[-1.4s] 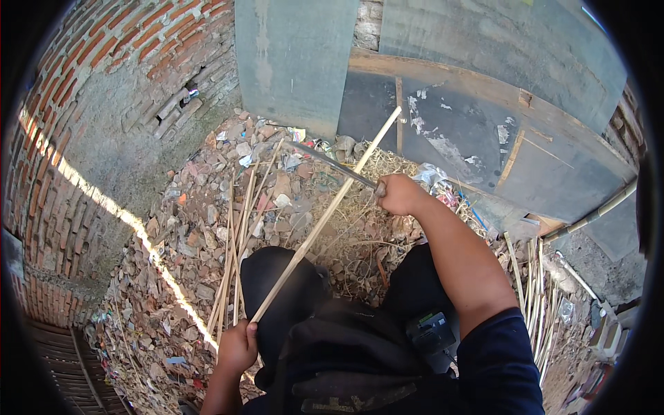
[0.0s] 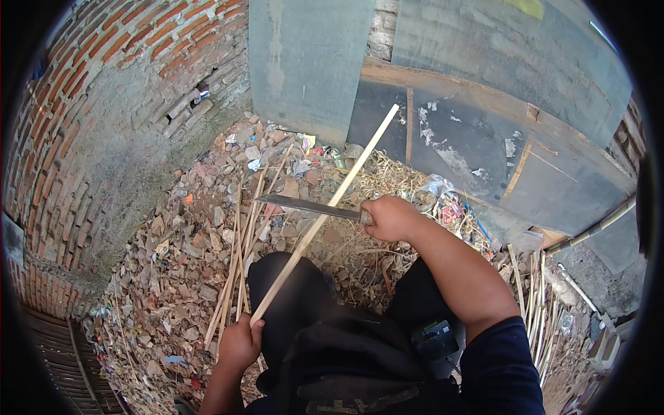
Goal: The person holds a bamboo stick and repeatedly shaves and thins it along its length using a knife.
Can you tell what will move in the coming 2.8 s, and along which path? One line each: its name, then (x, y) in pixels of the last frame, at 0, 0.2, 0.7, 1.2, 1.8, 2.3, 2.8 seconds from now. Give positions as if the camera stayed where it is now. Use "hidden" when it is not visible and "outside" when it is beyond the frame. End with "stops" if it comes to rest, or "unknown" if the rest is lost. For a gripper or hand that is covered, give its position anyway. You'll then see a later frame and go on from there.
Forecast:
long-bladed knife: (315, 207) (312, 208) (309, 223) (316, 205) (317, 203) (306, 220) (312, 224)

